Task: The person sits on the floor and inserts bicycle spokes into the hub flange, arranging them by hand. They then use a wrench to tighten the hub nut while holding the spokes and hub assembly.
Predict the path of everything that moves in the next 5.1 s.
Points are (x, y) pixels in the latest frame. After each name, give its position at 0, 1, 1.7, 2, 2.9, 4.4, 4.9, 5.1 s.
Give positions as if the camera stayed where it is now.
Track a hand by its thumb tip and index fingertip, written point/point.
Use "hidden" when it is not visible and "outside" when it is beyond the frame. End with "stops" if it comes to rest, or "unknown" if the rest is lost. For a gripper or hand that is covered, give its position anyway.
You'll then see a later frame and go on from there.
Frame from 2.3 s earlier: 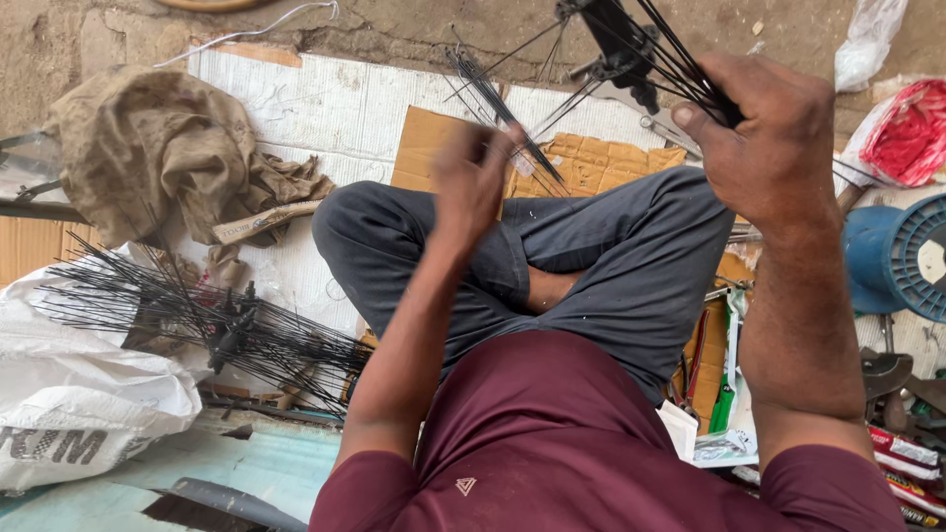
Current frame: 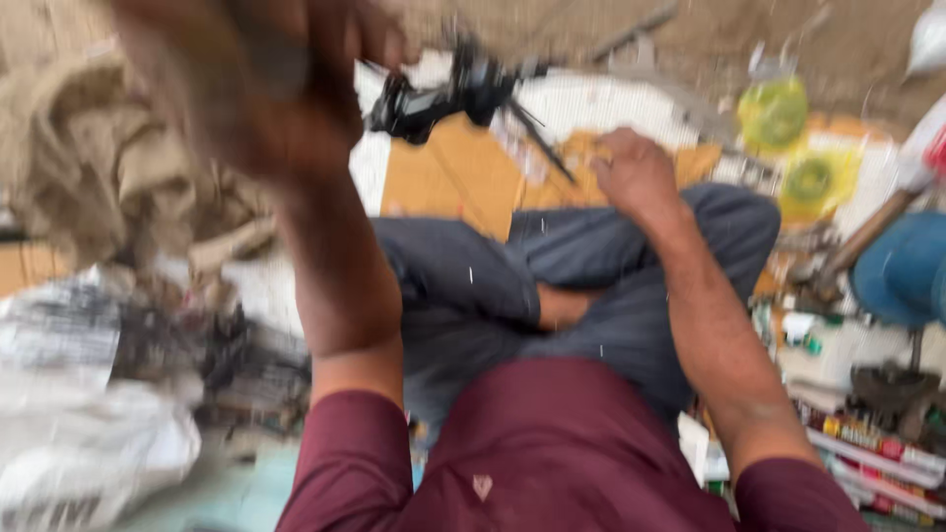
black bicycle hub with spokes: (443, 98) (349, 20) (423, 79) (422, 79) (433, 104) (536, 102) (543, 174) (532, 221)
bunch of black spokes: (535, 136) (543, 54) outside (492, 19) (702, 145) hidden hidden hidden
left hand: (156, 16)/(279, 20) (184, 36)/outside outside/(287, 2) outside/(309, 4) (87, 64)/(233, 61) outside/(469, 12) (385, 47)/(450, 81) (377, 100)/(441, 126)
right hand: (589, 159)/(596, 141) (581, 100)/(582, 108) (545, 77)/(561, 57) (572, 88)/(581, 74) (736, 178)/(733, 175) (622, 62)/(597, 72) (743, 128)/(718, 114) (785, 242)/(763, 207)

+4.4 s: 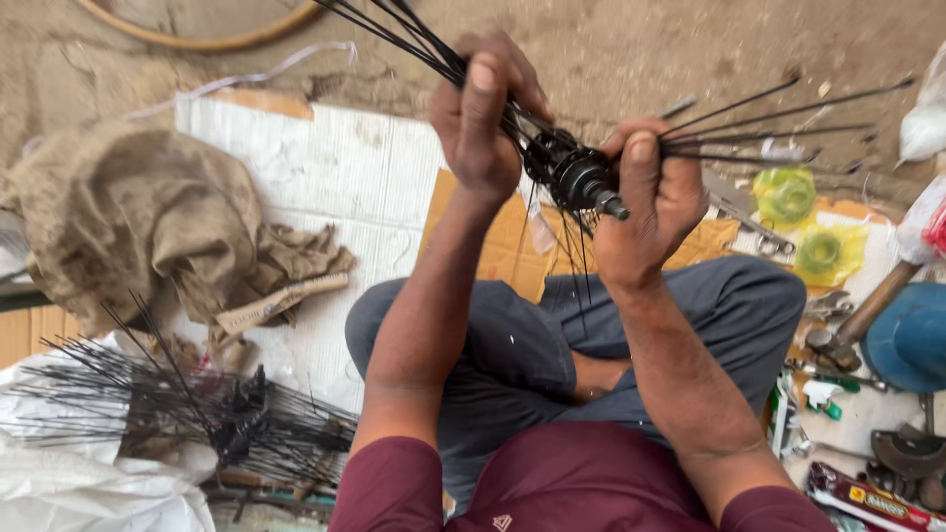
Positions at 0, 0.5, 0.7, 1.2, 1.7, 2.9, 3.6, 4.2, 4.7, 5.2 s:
black bicycle hub with spokes: (569, 171) (575, 241) (561, 283) (629, 345) (665, 349) (611, 278) (606, 312) (606, 299) (559, 181) (555, 167)
bunch of black spokes: (709, 140) (789, 231) (775, 298) (859, 461) (849, 460) (750, 243) (870, 428) (788, 397) (735, 246) (944, 359)
left hand: (472, 67)/(508, 86) (438, 124)/(492, 152) (426, 170)/(481, 192) (516, 232)/(551, 238) (592, 242)/(608, 242) (487, 123)/(545, 162) (454, 208)/(522, 215) (456, 183)/(528, 200) (404, 3)/(476, 46) outside/(492, 33)
right hand: (649, 138)/(622, 141) (762, 205)/(737, 189) (805, 318)/(782, 282) (846, 474)/(828, 415) (834, 458)/(811, 413) (716, 271)/(724, 256) (854, 432)/(815, 360) (731, 367)/(723, 328) (707, 234)/(709, 217) (907, 367)/(848, 295)

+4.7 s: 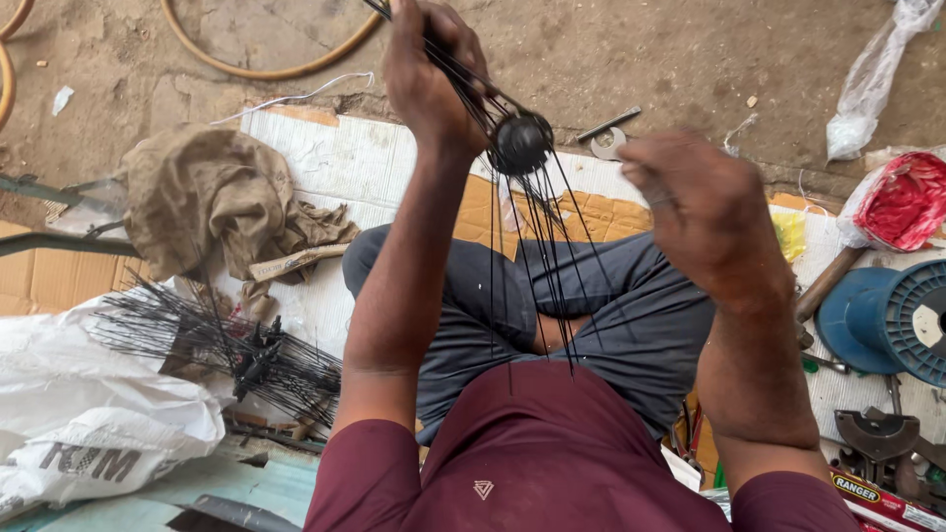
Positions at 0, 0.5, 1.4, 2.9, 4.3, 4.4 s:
black bicycle hub with spokes: (519, 143) (524, 143) (538, 145) (559, 140) (496, 134) (486, 134)
bunch of black spokes: (650, 177) (761, 206) (746, 137) (769, 165) hidden hidden
left hand: (395, 11)/(448, 40) (425, 8)/(467, 39) (429, 22)/(468, 50) (405, 80)/(463, 86) (422, 74)/(453, 88) (416, 67)/(447, 85)
right hand: (627, 169)/(628, 156) (728, 210)/(698, 175) (694, 137)/(665, 134) (730, 164)/(694, 158) (593, 164)/(597, 154) (540, 187)/(558, 173)

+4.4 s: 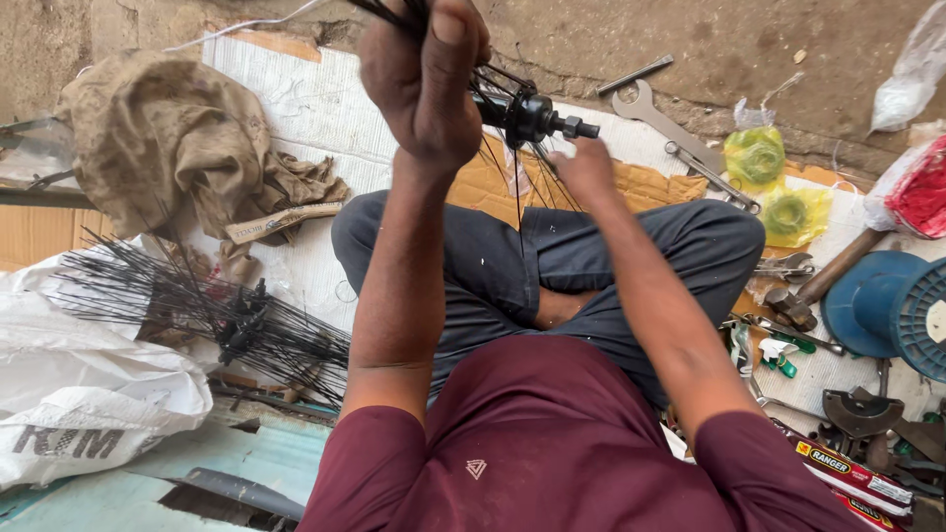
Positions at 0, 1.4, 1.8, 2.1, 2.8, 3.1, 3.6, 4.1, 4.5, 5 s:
black bicycle hub with spokes: (517, 115) (571, 152) (606, 164) (606, 165) (602, 144) (600, 141) (612, 150) (610, 153) (612, 159) (614, 161)
bunch of black spokes: (547, 170) (918, 351) outside (916, 487) (807, 352) (823, 438) hidden (757, 372) outside (906, 512)
left hand: (440, 27)/(472, 47) (414, 92)/(423, 110) (439, 111)/(455, 128) (434, 114)/(453, 133) (442, 109)/(456, 129) (424, 91)/(452, 117) (443, 96)/(463, 120) (457, 105)/(472, 127) (465, 112)/(476, 132) (467, 115)/(479, 133)
right hand: (545, 151)/(565, 136) (853, 291)/(812, 264) (704, 289)/(692, 254) (668, 261)/(663, 241) (630, 208)/(634, 210) (634, 287)/(633, 274) (703, 280)/(690, 243) (605, 276)/(614, 264) (759, 307)/(743, 255) (756, 283)/(738, 242)

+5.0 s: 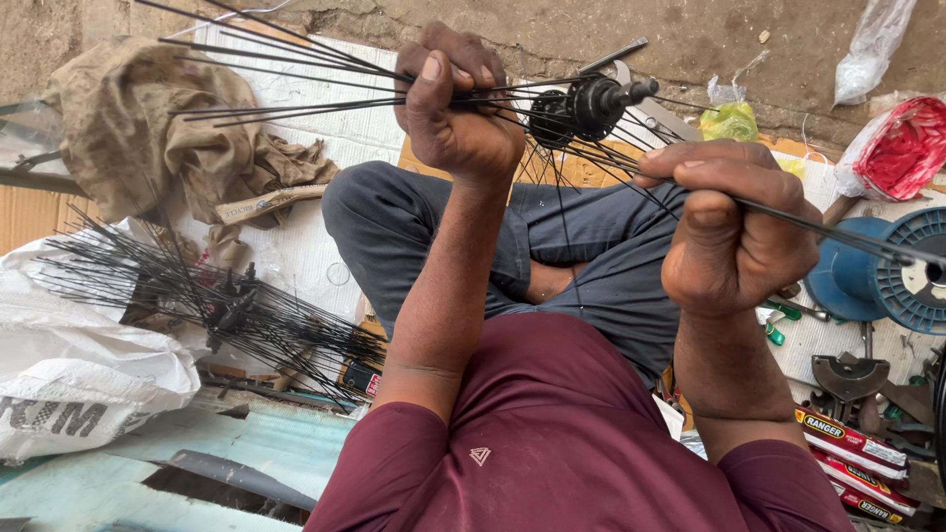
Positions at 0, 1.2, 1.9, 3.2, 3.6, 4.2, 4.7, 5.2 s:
black bicycle hub with spokes: (581, 108) (561, 105) (567, 116) (554, 118) (559, 123) (562, 128) (554, 129) (554, 86)
bunch of black spokes: (769, 211) (735, 186) (793, 143) (843, 161) (814, 140) (765, 142) (737, 125) (723, 49)
left hand: (436, 65)/(449, 86) (397, 49)/(428, 73) (436, 71)/(453, 93) (383, 67)/(419, 94) (388, 64)/(423, 93) (391, 58)/(426, 92) (388, 49)/(425, 84) outside
right hand: (711, 196)/(695, 165) (637, 202)/(634, 185) (803, 146)/(775, 136) outside/(882, 196) (937, 140)/(863, 155) (875, 104)/(812, 129) (859, 63)/(796, 99) outside/(796, 27)

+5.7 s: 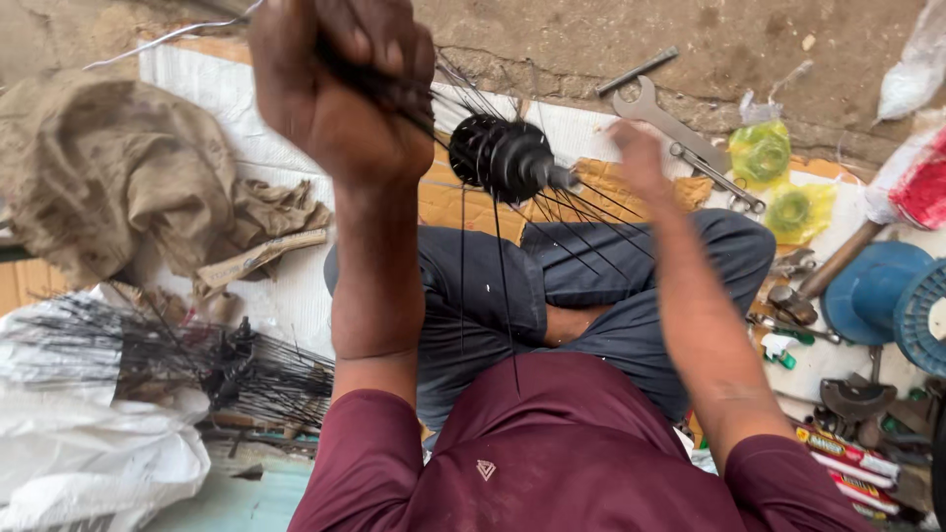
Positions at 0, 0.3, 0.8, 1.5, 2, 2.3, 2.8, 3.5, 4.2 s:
black bicycle hub with spokes: (503, 158) (454, 170) (431, 193) (522, 271) (577, 302) (607, 312) (621, 304) (621, 302) (604, 252)
spokes with plastic wrapper: (527, 184) (527, 184) (504, 104) (837, 224) (796, 276) (840, 345) (840, 307) outside outside
left hand: outside/(344, 50) (223, 143)/(288, 165) (80, 179)/(208, 188) (198, 252)/(304, 268) (404, 178)/(451, 221) (450, 173)/(498, 220) (469, 194)/(507, 232) (445, 201)/(490, 240) (401, 168)/(455, 204)
right hand: (591, 140)/(595, 120) (496, 147)/(516, 113) (481, 107)/(488, 110) (863, 129)/(839, 151) (792, 203)/(776, 198) (825, 238)/(815, 234) (793, 258)/(784, 258) outside outside/(931, 429)

